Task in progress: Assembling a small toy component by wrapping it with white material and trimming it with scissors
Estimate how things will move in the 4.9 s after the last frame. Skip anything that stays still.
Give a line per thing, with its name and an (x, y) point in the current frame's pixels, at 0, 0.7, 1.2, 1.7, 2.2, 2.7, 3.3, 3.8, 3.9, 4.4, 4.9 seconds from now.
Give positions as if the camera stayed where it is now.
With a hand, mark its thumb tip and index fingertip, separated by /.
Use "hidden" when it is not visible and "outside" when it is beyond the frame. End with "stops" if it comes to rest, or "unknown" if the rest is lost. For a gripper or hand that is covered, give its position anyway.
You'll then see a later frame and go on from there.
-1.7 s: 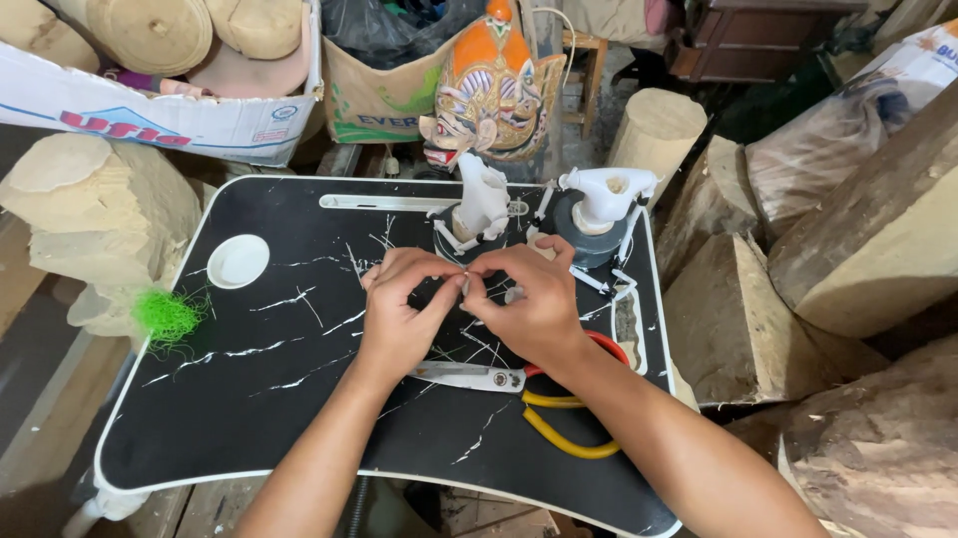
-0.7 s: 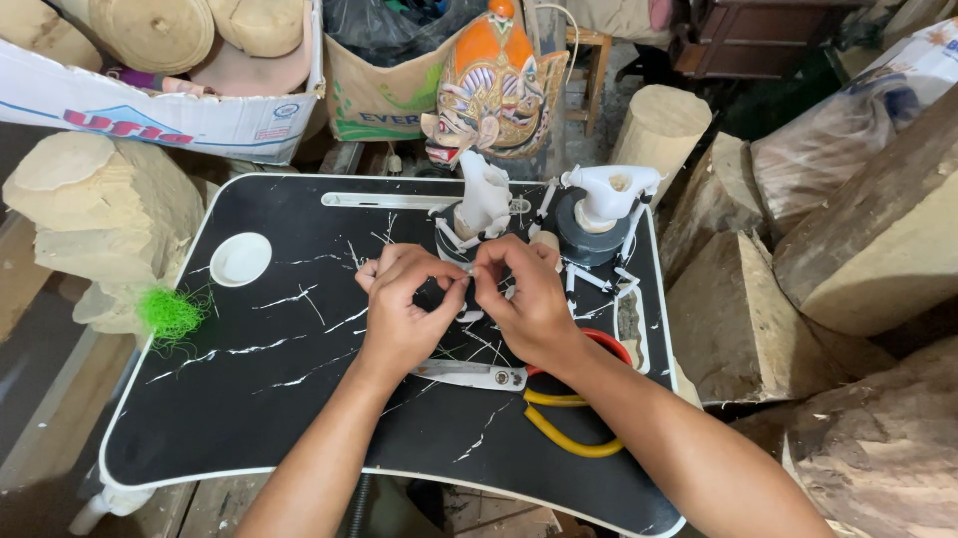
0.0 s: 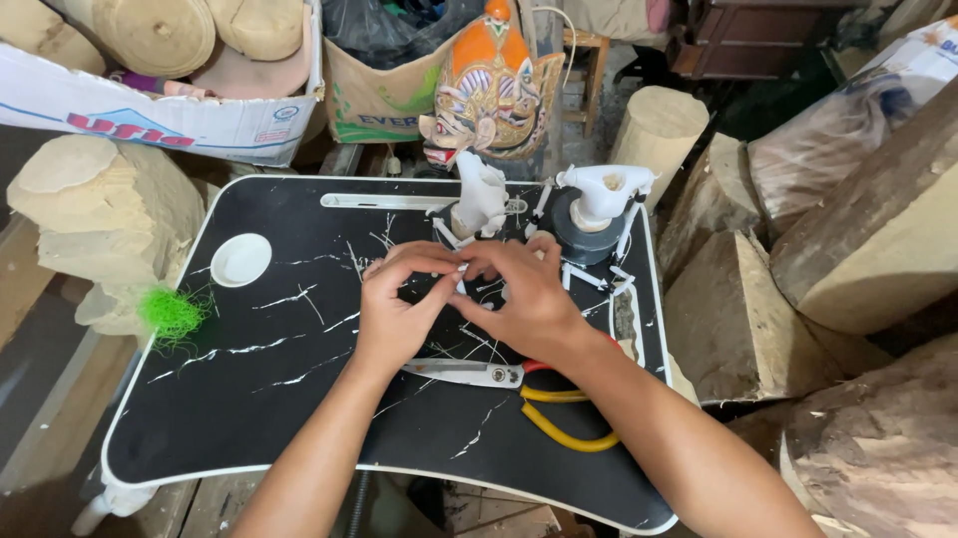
left hand: (459, 270)/(455, 270) (457, 270)/(459, 256) (446, 263)/(455, 263) (434, 256)/(439, 259) (431, 256)/(436, 260) (458, 283)/(460, 263) (453, 273)/(457, 264) (459, 279)/(459, 271) (460, 279)/(460, 271) (454, 276)/(455, 265) (454, 275)/(457, 262)
right hand: (456, 299)/(461, 253) (463, 281)/(468, 253) (469, 277)/(478, 249) (474, 273)/(474, 249) (472, 267)/(470, 241) (463, 289)/(465, 259) (465, 273)/(461, 265) (465, 280)/(464, 269) (467, 280)/(463, 272) (456, 299)/(456, 253) (463, 278)/(459, 250)

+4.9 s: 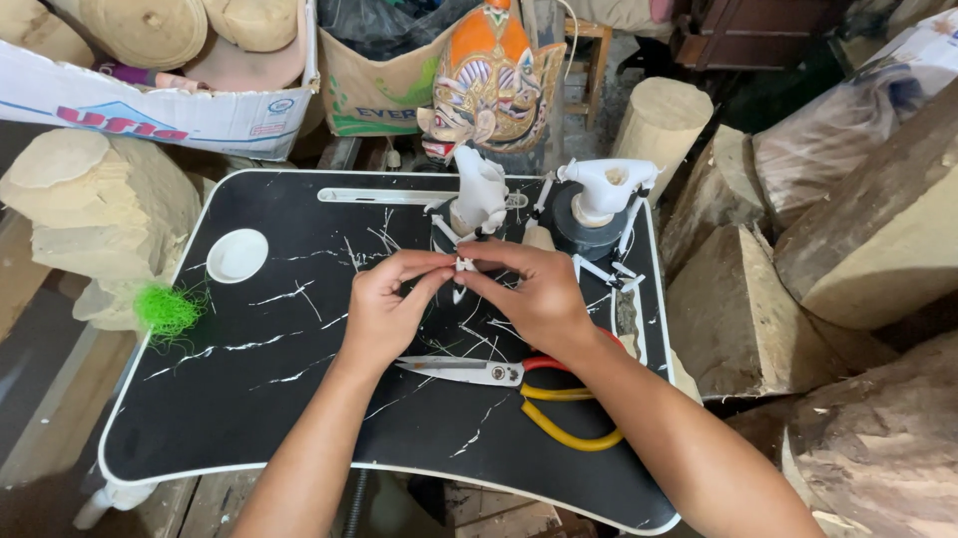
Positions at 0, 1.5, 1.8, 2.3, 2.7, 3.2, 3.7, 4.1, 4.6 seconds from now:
small white jointed puppet arm with string: (463, 272) (475, 268) (476, 272) (470, 279) (465, 281) (459, 278) (452, 296) (462, 299) (467, 297)
left hand: (452, 272)/(455, 258) (444, 268)/(404, 271) (439, 258)/(441, 256) (429, 255)/(429, 257) (444, 265)/(447, 268) (442, 264)/(441, 261) (444, 272)/(454, 263) (438, 261)/(443, 247) (430, 256)/(413, 236)
right hand: (460, 275)/(456, 247) (462, 275)/(460, 250) (462, 279)/(460, 262) (456, 287)/(452, 262) (454, 284)/(449, 266) (463, 279)/(459, 278) (455, 296)/(452, 292) (498, 330)/(487, 317) (558, 385)/(546, 378)

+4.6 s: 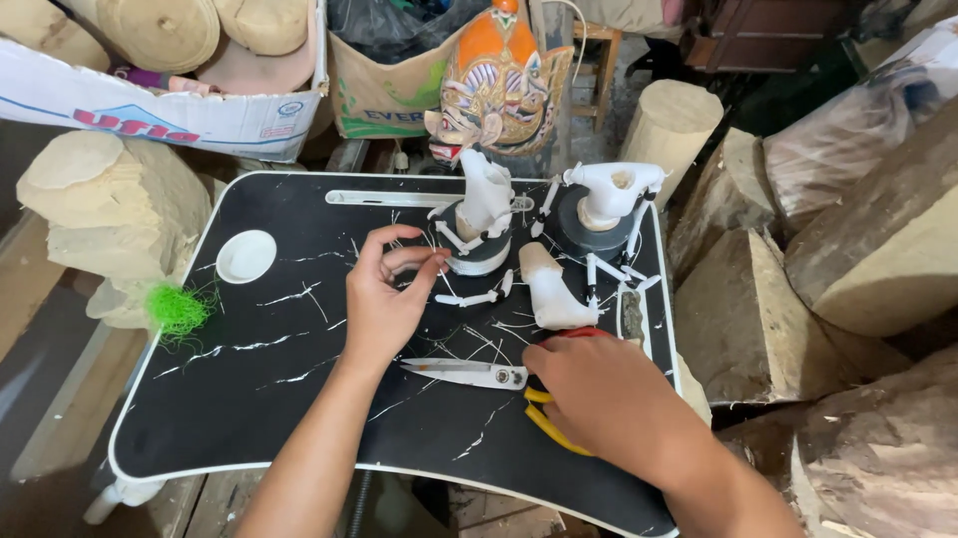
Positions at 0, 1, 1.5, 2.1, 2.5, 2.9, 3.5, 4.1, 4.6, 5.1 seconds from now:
scissors with red and yellow handles: (524, 378) (522, 380) (523, 380) (524, 386) (520, 388) (534, 383) (521, 309) (510, 301) (499, 293) (507, 304)
small white jointed puppet arm with string: (473, 299) (456, 294) (455, 295) (455, 295) (440, 302) stops
left hand: (437, 258)/(420, 238) (419, 249)/(397, 221) (420, 252)/(399, 226) (412, 253)/(399, 236) (407, 251)/(393, 236) (410, 256)/(397, 229) (402, 254)/(391, 237) (404, 256)/(388, 241) (408, 260)/(394, 241) (401, 252)/(378, 233)
right hand: (564, 388)/(552, 381) (560, 381)/(540, 370) (569, 378)/(548, 366) (560, 380)/(544, 368) (578, 414)/(541, 379) (572, 413)/(537, 369) (525, 324)/(522, 343) (488, 304)/(527, 342) (491, 292)/(489, 326) (499, 310)/(509, 345)

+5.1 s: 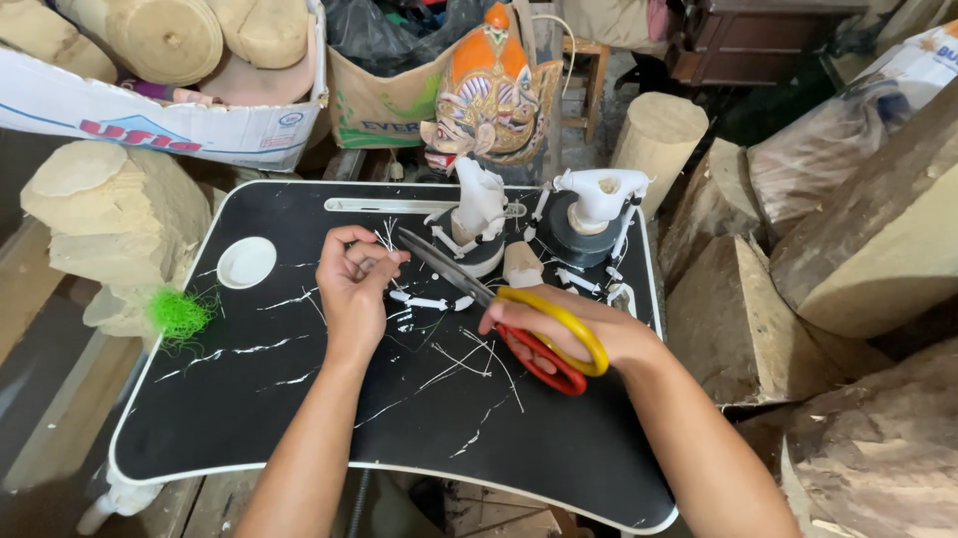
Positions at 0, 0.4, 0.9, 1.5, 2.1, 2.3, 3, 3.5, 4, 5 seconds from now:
scissors with red and yellow handles: (497, 303) (500, 342) (512, 413) (505, 395) stops
small white jointed puppet arm with string: (428, 302) (427, 299) (436, 299) (441, 298) (443, 312) (454, 313) (462, 308) (457, 313) (451, 315) (448, 302)
left hand: (396, 257)/(374, 239) (398, 252)/(374, 239) (418, 256)/(395, 249) (428, 264)/(405, 254) (447, 279)/(428, 264) (452, 283)/(431, 252) (463, 302)/(458, 287) (461, 296)/(461, 288) (463, 298)/(462, 289) (442, 278)/(449, 276)
right hand: (490, 309)/(500, 344) (533, 368)/(497, 350) (555, 425)/(520, 407) (538, 386)/(524, 391) (454, 311)/(451, 292) (456, 298)/(453, 287) (474, 279)/(464, 273) (474, 283)/(464, 275) (473, 287)/(470, 278) (480, 292)/(475, 285)

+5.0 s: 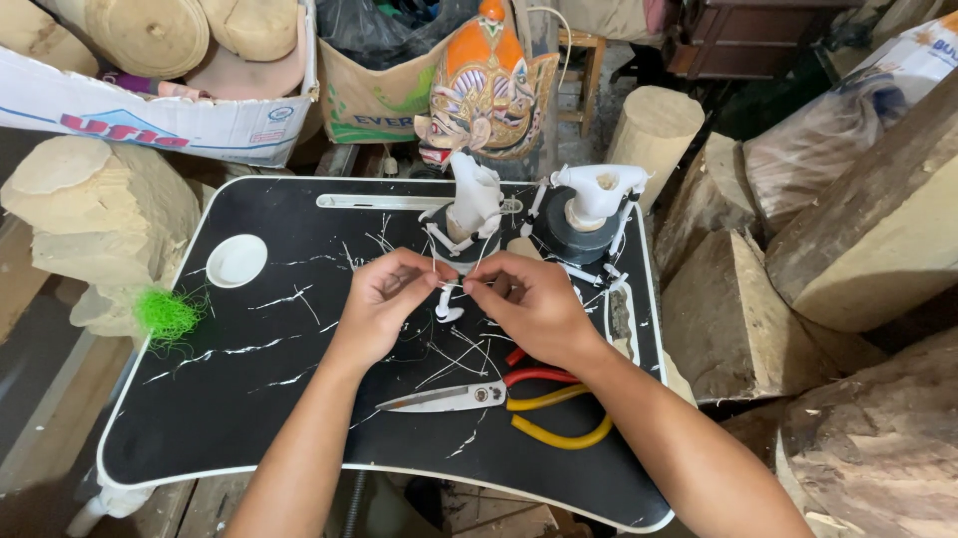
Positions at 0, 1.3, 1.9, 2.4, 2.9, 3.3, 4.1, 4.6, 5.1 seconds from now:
small white jointed puppet arm with string: (445, 300) (450, 313) (451, 312) (456, 311) (458, 307) (456, 325) (437, 310) stops
left hand: (439, 276)/(445, 274) (448, 291)/(453, 285) (455, 301)/(455, 292) (444, 288)/(444, 282) (450, 292)/(438, 288) (444, 293)/(432, 294) (443, 282)/(429, 296) stops
right hand: (477, 290)/(472, 283) (465, 286)/(463, 274) (457, 292)/(454, 280) (456, 300)/(456, 266) (462, 298)/(451, 264) (449, 316)/(444, 272) (458, 290)/(452, 268) (454, 286)/(444, 274) (466, 282)/(457, 278)

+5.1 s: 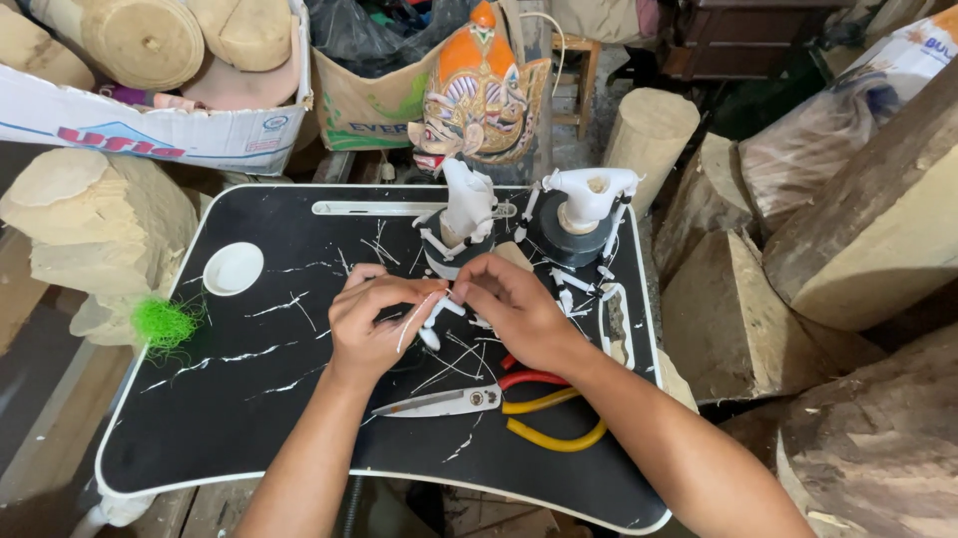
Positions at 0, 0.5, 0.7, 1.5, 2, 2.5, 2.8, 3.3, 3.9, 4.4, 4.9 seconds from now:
left hand: (444, 289)/(427, 298) (445, 288)/(428, 298) (445, 289)/(429, 301) (440, 291)/(439, 283) (444, 297)/(446, 289) (439, 289)/(441, 276) (442, 292)/(440, 277) (444, 291)/(429, 277) (447, 292)/(429, 308) stops

